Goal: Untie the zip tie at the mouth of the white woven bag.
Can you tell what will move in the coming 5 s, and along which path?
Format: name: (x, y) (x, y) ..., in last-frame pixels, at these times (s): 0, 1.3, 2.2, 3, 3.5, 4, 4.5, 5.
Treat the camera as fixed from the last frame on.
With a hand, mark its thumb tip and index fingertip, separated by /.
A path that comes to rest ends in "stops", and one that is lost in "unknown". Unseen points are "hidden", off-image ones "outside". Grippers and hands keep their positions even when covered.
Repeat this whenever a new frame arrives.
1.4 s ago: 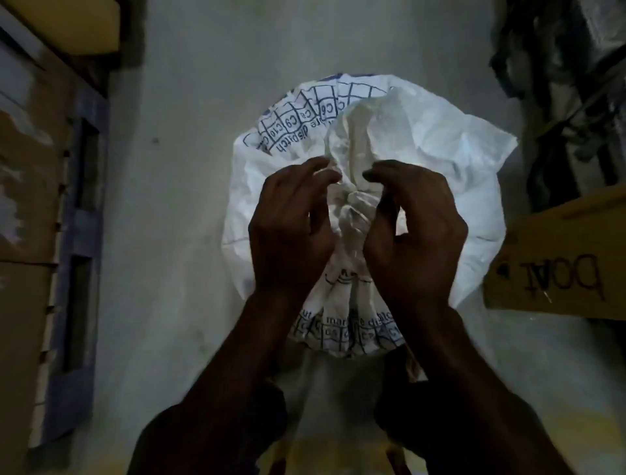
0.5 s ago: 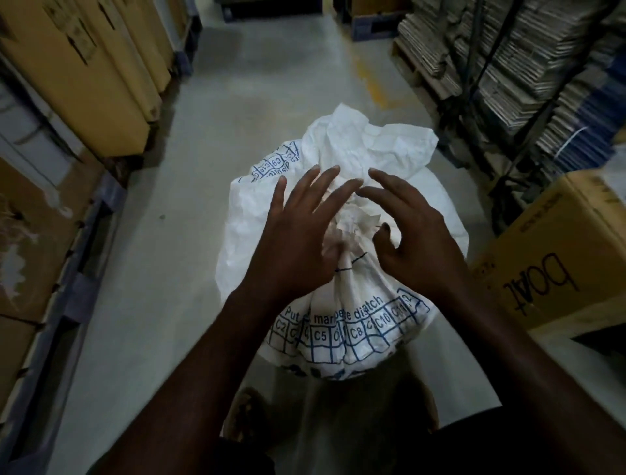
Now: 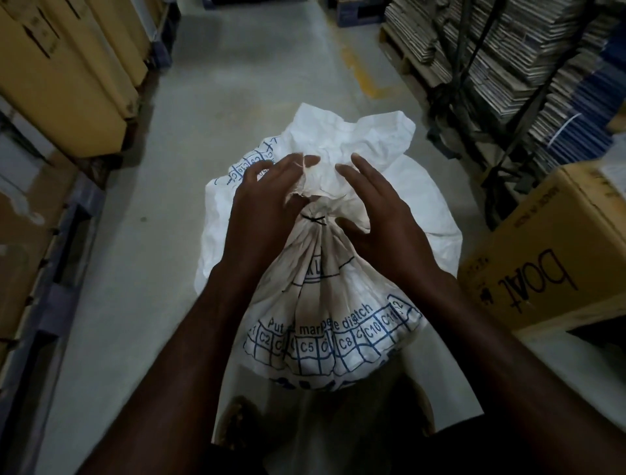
white woven bag: (325, 245) (322, 247) (320, 248) (322, 245) (331, 250) (413, 338) stops
black zip tie: (315, 219) (313, 219) (318, 211) (351, 210) (366, 198) (423, 241) (411, 248) (507, 253)
left hand: (314, 191)/(314, 160) (299, 232)/(314, 207) (307, 218)/(312, 204) (303, 198)/(302, 195) (320, 199)/(307, 200) (402, 238)/(396, 205) (400, 223)/(400, 206) (459, 203)/(459, 197)
right hand: (341, 222)/(346, 168) (324, 221)/(314, 208) (321, 216)/(318, 203) (337, 209)/(334, 202) (398, 186)/(392, 183) (426, 199)/(445, 188) (423, 245)/(434, 227) (543, 297)/(543, 289)

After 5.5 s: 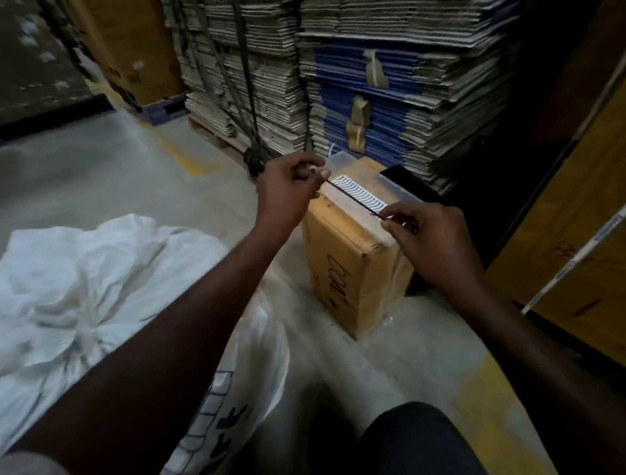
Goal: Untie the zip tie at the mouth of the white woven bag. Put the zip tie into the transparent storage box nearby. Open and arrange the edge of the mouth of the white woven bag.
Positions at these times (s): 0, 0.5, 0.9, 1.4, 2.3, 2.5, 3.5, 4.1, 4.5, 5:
white woven bag: (108, 323) (108, 323) (108, 323) (108, 323) (108, 323) (49, 394) (87, 387) (84, 391) (125, 351) (110, 369)
black zip tie: (354, 199) (367, 195) hidden hidden hidden hidden hidden hidden hidden hidden
left hand: (322, 174)/(319, 170) (339, 168)/(339, 158) (332, 188)/(335, 176) (255, 262)/(264, 248) outside outside (5, 342)/outside (43, 376)/(39, 363) (42, 457)/outside (41, 426)/outside
right hand: (386, 222)/(380, 212) (388, 197)/(383, 198) (385, 204)/(381, 202) (292, 279)/(279, 267) outside (54, 318)/outside outside/(150, 452) (55, 365)/(46, 371) (167, 311)/(144, 283) (73, 339)/(35, 323)

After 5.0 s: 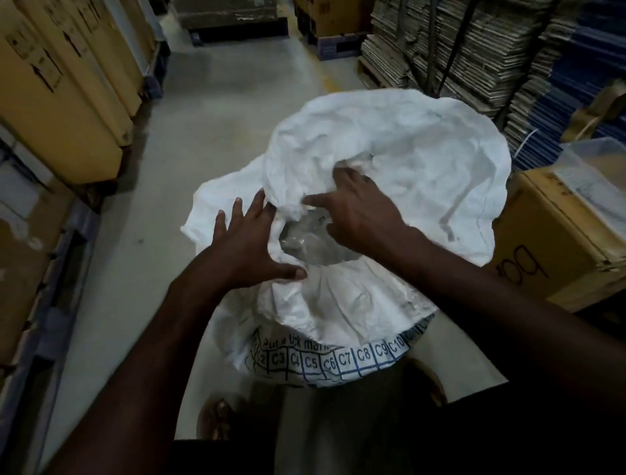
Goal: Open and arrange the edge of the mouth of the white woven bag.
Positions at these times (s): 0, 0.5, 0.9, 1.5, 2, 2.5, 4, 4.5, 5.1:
white woven bag: (342, 257) (346, 245) (342, 244) (337, 242) (329, 243) (330, 244) (334, 240) (332, 231) (331, 219)
left hand: (308, 275)/(281, 193) (304, 295)/(291, 209) (307, 290)/(293, 205) (303, 365)/(313, 316) (287, 247)/(284, 245) (314, 249)/(329, 231) (330, 295)/(323, 274) (351, 293)/(346, 271) (371, 287)/(360, 253)
right hand: (331, 219)/(307, 194) (362, 173)/(365, 160) (348, 209)/(353, 173) (363, 364)/(346, 315) (345, 302)/(360, 230) (359, 253)/(341, 238) (387, 261)/(389, 264) (375, 300)/(358, 251) (389, 259)/(373, 247)

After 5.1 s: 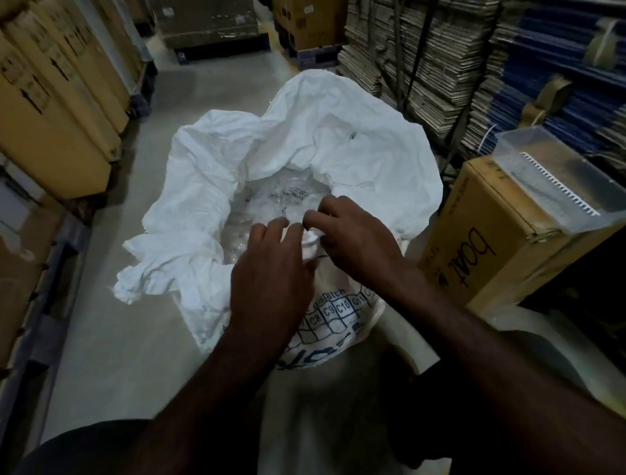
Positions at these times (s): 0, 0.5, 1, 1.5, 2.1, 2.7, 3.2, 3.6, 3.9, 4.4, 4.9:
white woven bag: (291, 211) (286, 215) (291, 205) (299, 214) (313, 242) (323, 222) (296, 204) (309, 205) (307, 199) (309, 224) (314, 231)
left hand: (310, 259)/(299, 231) (299, 255)/(294, 234) (347, 237)/(325, 213) (352, 265)/(348, 229) (346, 179)/(375, 136) (383, 145)/(393, 133) (382, 164)/(380, 126) (370, 236)/(371, 208) (394, 233)/(405, 184) (385, 174)/(380, 173) (401, 176)/(393, 121)
right hand: (326, 235)/(311, 226) (337, 246)/(316, 208) (369, 199)/(355, 183) (381, 195)/(413, 174) (398, 199)/(408, 169) (398, 181)/(416, 172) (392, 211)/(406, 188) (425, 173)/(406, 173) (408, 172)/(397, 182) (378, 191)/(405, 189) (414, 226)/(404, 209)

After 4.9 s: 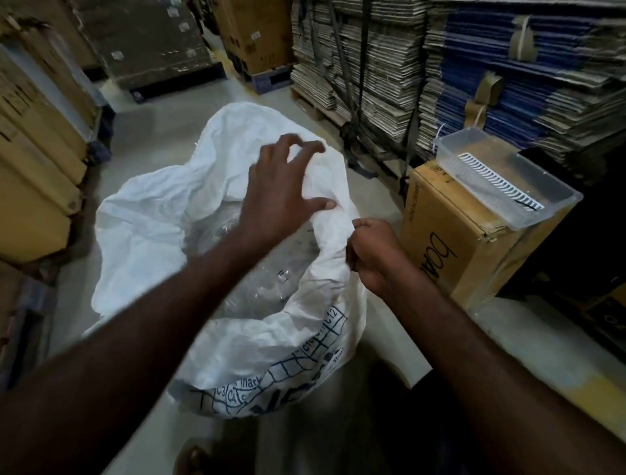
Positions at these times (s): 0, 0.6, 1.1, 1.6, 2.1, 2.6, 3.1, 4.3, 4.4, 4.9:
white woven bag: (256, 274) (240, 258) (236, 258) (252, 282) (247, 269) (251, 273) (252, 271) (218, 257) (220, 259) (230, 262)
left hand: (335, 205)/(318, 152) (329, 233)/(304, 199) (344, 235)/(301, 190) (337, 192)/(332, 159) (335, 150)/(291, 163) (357, 178)/(341, 186) (349, 161)/(317, 177) (251, 150)/(221, 149) (246, 150)/(224, 149) (232, 177)/(226, 120)
right hand: (358, 251)/(345, 237) (317, 181)/(339, 186) (331, 173)/(319, 195) (333, 170)/(313, 185) (327, 205)/(337, 206) (353, 218)/(343, 205) (338, 239)/(341, 215) (281, 192)/(284, 135) (252, 193)/(228, 130) (268, 176)/(263, 144)

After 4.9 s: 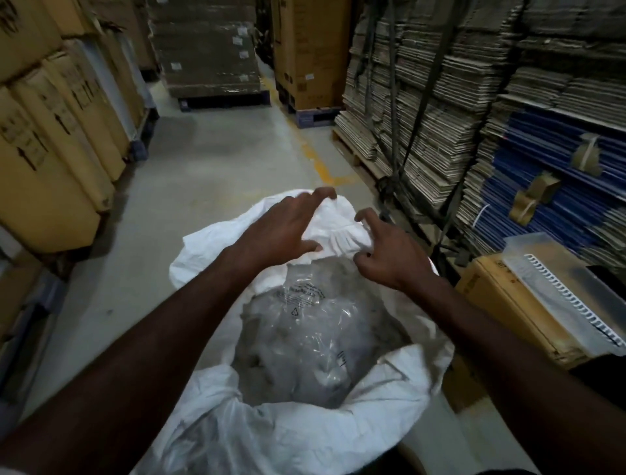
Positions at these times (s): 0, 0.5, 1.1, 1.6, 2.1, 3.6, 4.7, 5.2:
white woven bag: (305, 338) (306, 347) (309, 353) (303, 351) (304, 356) (317, 354) (320, 361) (313, 341)
left hand: (320, 248)/(331, 195) (321, 187)/(318, 219) (280, 266)/(290, 218) (300, 263)/(291, 207) (268, 277)/(245, 254) (240, 329)/(203, 296) (230, 348)/(177, 331) (211, 339)/(186, 325)
right hand: (359, 256)/(359, 222) (337, 254)/(328, 207) (346, 245)/(343, 237) (316, 247)/(307, 232) (299, 266)/(290, 229) (238, 307)/(228, 297) (226, 306)/(218, 306) (163, 409)/(200, 327)

